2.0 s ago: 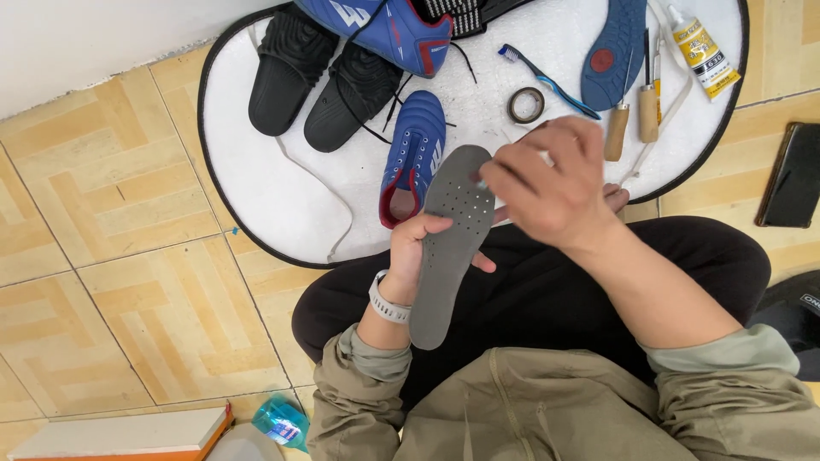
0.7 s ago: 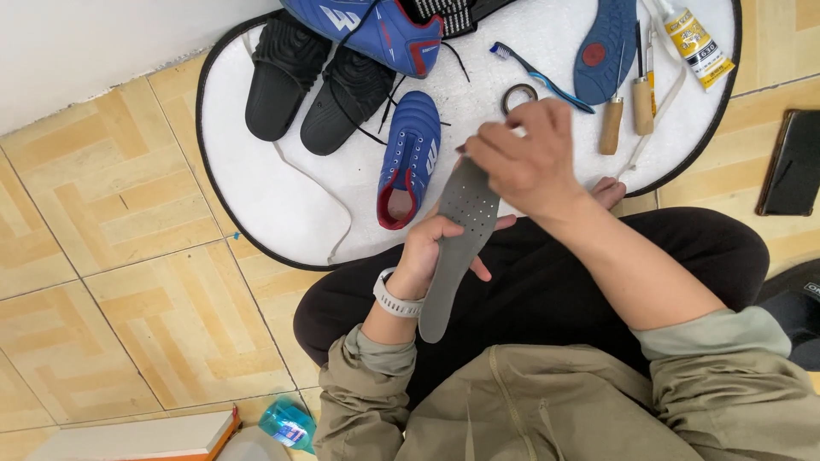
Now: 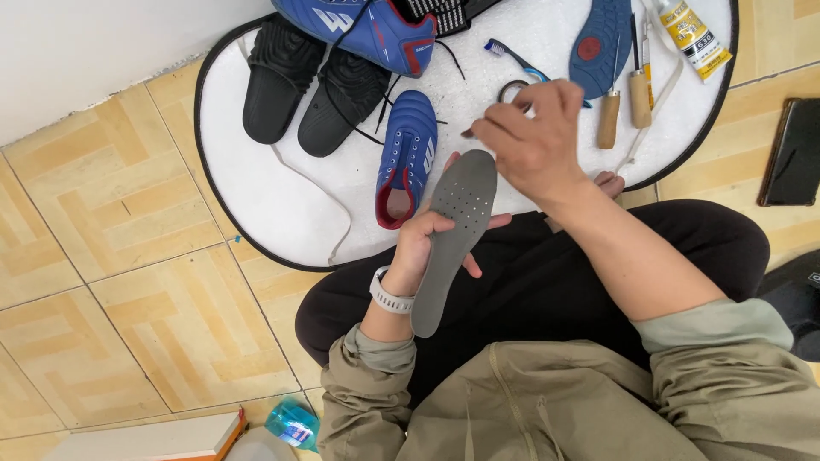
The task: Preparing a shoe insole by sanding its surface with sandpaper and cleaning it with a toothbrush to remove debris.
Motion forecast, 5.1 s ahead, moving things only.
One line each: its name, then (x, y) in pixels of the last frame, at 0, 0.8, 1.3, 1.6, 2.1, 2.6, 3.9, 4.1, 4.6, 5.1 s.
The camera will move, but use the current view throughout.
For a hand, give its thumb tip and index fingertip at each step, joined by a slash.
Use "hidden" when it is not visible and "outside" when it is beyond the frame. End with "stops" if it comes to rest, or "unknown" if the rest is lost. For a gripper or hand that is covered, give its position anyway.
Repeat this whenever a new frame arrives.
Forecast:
gray perforated insole: (451, 241) (449, 234) (451, 241) (438, 240) (429, 235) (428, 235) (444, 231) (451, 236) (450, 234) (449, 245)
reddish-brown sandpaper strip: (470, 132) (466, 156) (456, 147) (481, 156) (470, 152) (474, 166) (472, 158) (463, 147) (483, 148) (457, 183)
left hand: (451, 220)/(455, 156) (447, 215)/(450, 153) (451, 226)/(463, 175) (437, 225)/(451, 189) (423, 198)/(451, 161) (408, 191)/(443, 184) (442, 199)/(474, 193) (451, 214)/(480, 214) (448, 209)/(470, 181) (458, 220)/(488, 190)
right hand: (485, 101)/(482, 130) (486, 144)/(476, 155) (470, 129)/(468, 144) (454, 183)/(453, 193) (481, 139)/(480, 145) (453, 202)/(448, 211) (511, 143)/(479, 149) (478, 111)/(474, 137) (515, 144)/(486, 148) (463, 158)/(461, 176)

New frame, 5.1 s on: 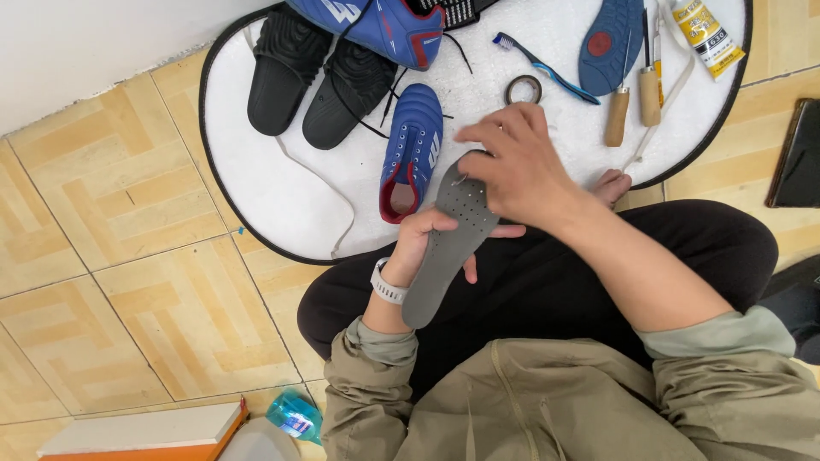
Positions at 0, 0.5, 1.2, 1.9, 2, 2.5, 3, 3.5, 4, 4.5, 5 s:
gray perforated insole: (452, 239) (477, 213) (461, 216) (465, 221) (471, 219) (466, 224) (472, 213) (463, 223) (469, 207) (462, 213) (469, 201)
reddish-brown sandpaper strip: (461, 177) (520, 139) (492, 138) hidden hidden hidden (475, 144) (471, 152) (467, 151) (468, 155) (469, 160)
left hand: (462, 215)/(493, 185) (458, 244)/(499, 173) (446, 236)/(457, 178) (451, 238)/(466, 179) (449, 239)/(463, 179) (444, 239)/(454, 175) (450, 239)/(459, 173) (445, 238)/(455, 173) (451, 233)/(464, 166) (448, 230)/(459, 167) (453, 226)/(460, 169)
right hand: (468, 152)/(465, 170) (511, 141)/(509, 147) (461, 186)/(463, 190) (461, 189)/(460, 182) (477, 159)/(481, 158) (455, 193)/(455, 194) (488, 128)/(490, 142) (446, 191)/(450, 200) (506, 114)/(484, 145) (456, 185)/(454, 186) (477, 157)/(481, 160)

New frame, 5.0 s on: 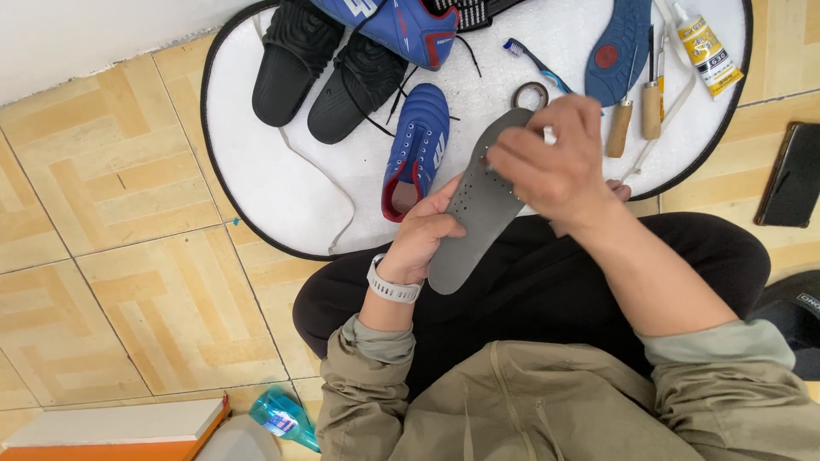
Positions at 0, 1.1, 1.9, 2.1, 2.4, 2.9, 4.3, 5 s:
gray perforated insole: (479, 202) (455, 130) (443, 193) (445, 197) (445, 200) (430, 221) (467, 212) (495, 222)
reddish-brown sandpaper strip: (491, 159) (525, 159) (498, 140) (493, 151) (499, 200) (474, 210) (524, 238) (561, 220)
left hand: (462, 226)/(472, 170) (332, 194)/(418, 129) (452, 207)/(464, 188) (447, 216)/(469, 190) (482, 219)/(474, 187) (476, 234)/(459, 206) (478, 229)/(486, 226) (513, 260)/(509, 196)
right hand: (501, 156)/(501, 161) (508, 147)/(509, 141) (478, 169)/(483, 186) (512, 119)/(505, 148) (526, 253)/(502, 238) (803, 208)/(819, 197) (536, 237)/(535, 227) (564, 237)/(567, 208)

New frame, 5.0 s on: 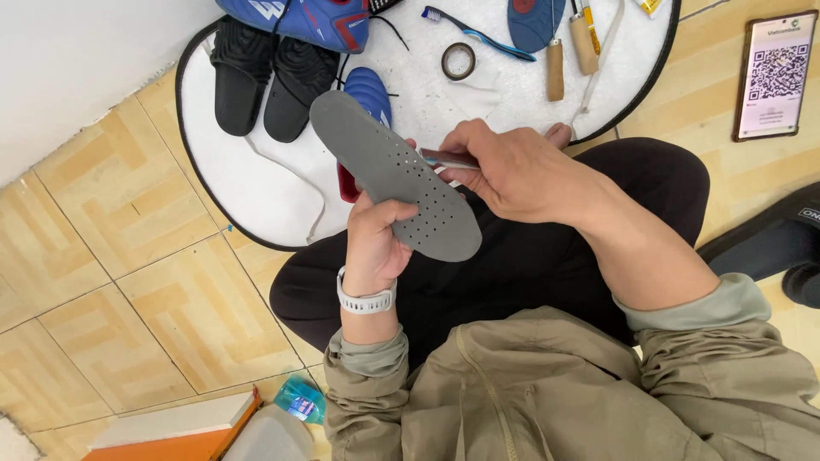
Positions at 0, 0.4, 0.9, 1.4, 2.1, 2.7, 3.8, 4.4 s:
gray perforated insole: (393, 175) (395, 183) (391, 162) (370, 140) (383, 145) (372, 151) (367, 140) (401, 151)
reddish-brown sandpaper strip: (447, 160) (434, 193) (420, 118) (400, 158) (409, 115) (415, 95) (403, 82) (407, 97)
left hand: (413, 208)/(408, 149) (408, 223)/(423, 165) (384, 207)/(421, 152) (376, 180)/(385, 165) (382, 181)/(412, 131) (378, 196)/(400, 133) (390, 169)/(390, 113) (410, 189)/(423, 175)
right hand: (451, 176)/(452, 148) (430, 155)/(441, 190) (466, 52)/(421, 96) (428, 120)/(396, 149) (447, 60)/(407, 97) (418, 69)/(425, 80) (415, 87)/(409, 120) (402, 111)/(408, 135)

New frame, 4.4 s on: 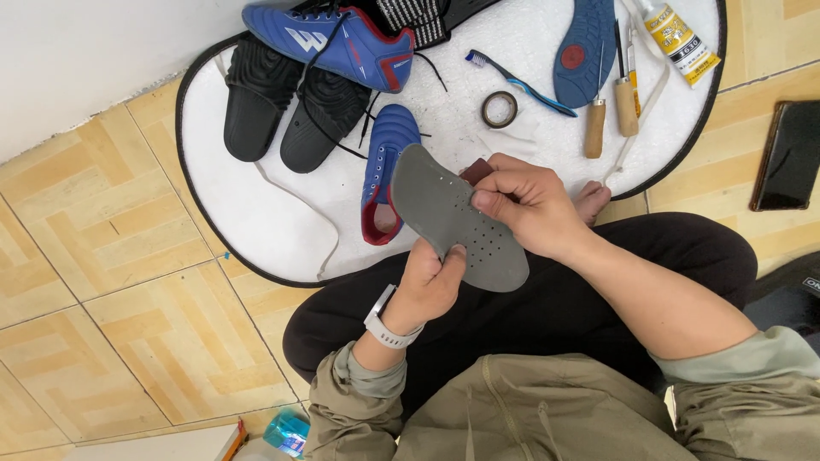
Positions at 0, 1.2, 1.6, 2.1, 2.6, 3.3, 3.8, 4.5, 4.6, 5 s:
gray perforated insole: (455, 218) (454, 216) (456, 220) (454, 191) (465, 190) (450, 183) (447, 182) (492, 213) (487, 226) (491, 240)
reddish-brown sandpaper strip: (477, 172) (485, 168) (484, 179) (504, 142) (506, 135) (500, 193) (497, 167) (531, 127) (504, 162) (475, 171)
left hand: (454, 249)/(470, 238) (454, 237)/(472, 218) (455, 242)/(471, 230) (470, 214)/(467, 212) (476, 220)/(472, 220) (458, 217)/(458, 219) (459, 217)/(457, 214) (468, 234)/(472, 234) (472, 237)/(467, 248) (472, 238)/(473, 254)
right hand: (471, 186)/(474, 210) (492, 159)/(482, 195) (458, 210)/(478, 206) (510, 133)/(498, 174) (508, 135)/(500, 165) (458, 215)/(478, 209) (480, 199)/(480, 192) (547, 136)/(497, 151) (508, 189)/(475, 179) (462, 196)/(480, 207)

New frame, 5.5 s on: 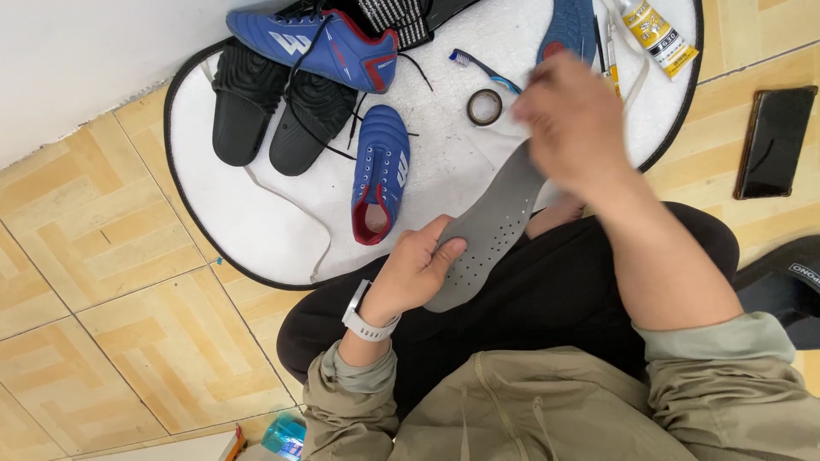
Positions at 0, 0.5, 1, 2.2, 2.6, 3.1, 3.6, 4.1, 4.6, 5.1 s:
gray perforated insole: (493, 220) (490, 226) (482, 235) (450, 218) (451, 235) (450, 246) (448, 251) (453, 255) (446, 249) (450, 256)
reddish-brown sandpaper strip: (486, 143) (513, 120) (474, 158) (492, 122) (488, 133) (452, 207) (444, 223) (474, 155) (452, 209) (473, 146)
left hand: (458, 240)/(460, 256) (446, 248)/(446, 259) (465, 234)/(455, 218) (433, 206)/(420, 235) (439, 209)/(454, 184) (443, 213)/(447, 183) (445, 220)/(450, 193) (444, 232)/(457, 198) (438, 225)/(449, 189) (441, 232)/(454, 198)
right hand: (515, 100)/(519, 117) (480, 160)/(486, 154) (459, 189)/(469, 196) (467, 196)/(469, 132) (499, 147)/(474, 86) (452, 195)/(459, 210) (441, 206)/(442, 220) (488, 114)/(468, 147) (466, 183)/(444, 196) (494, 104)/(472, 135)

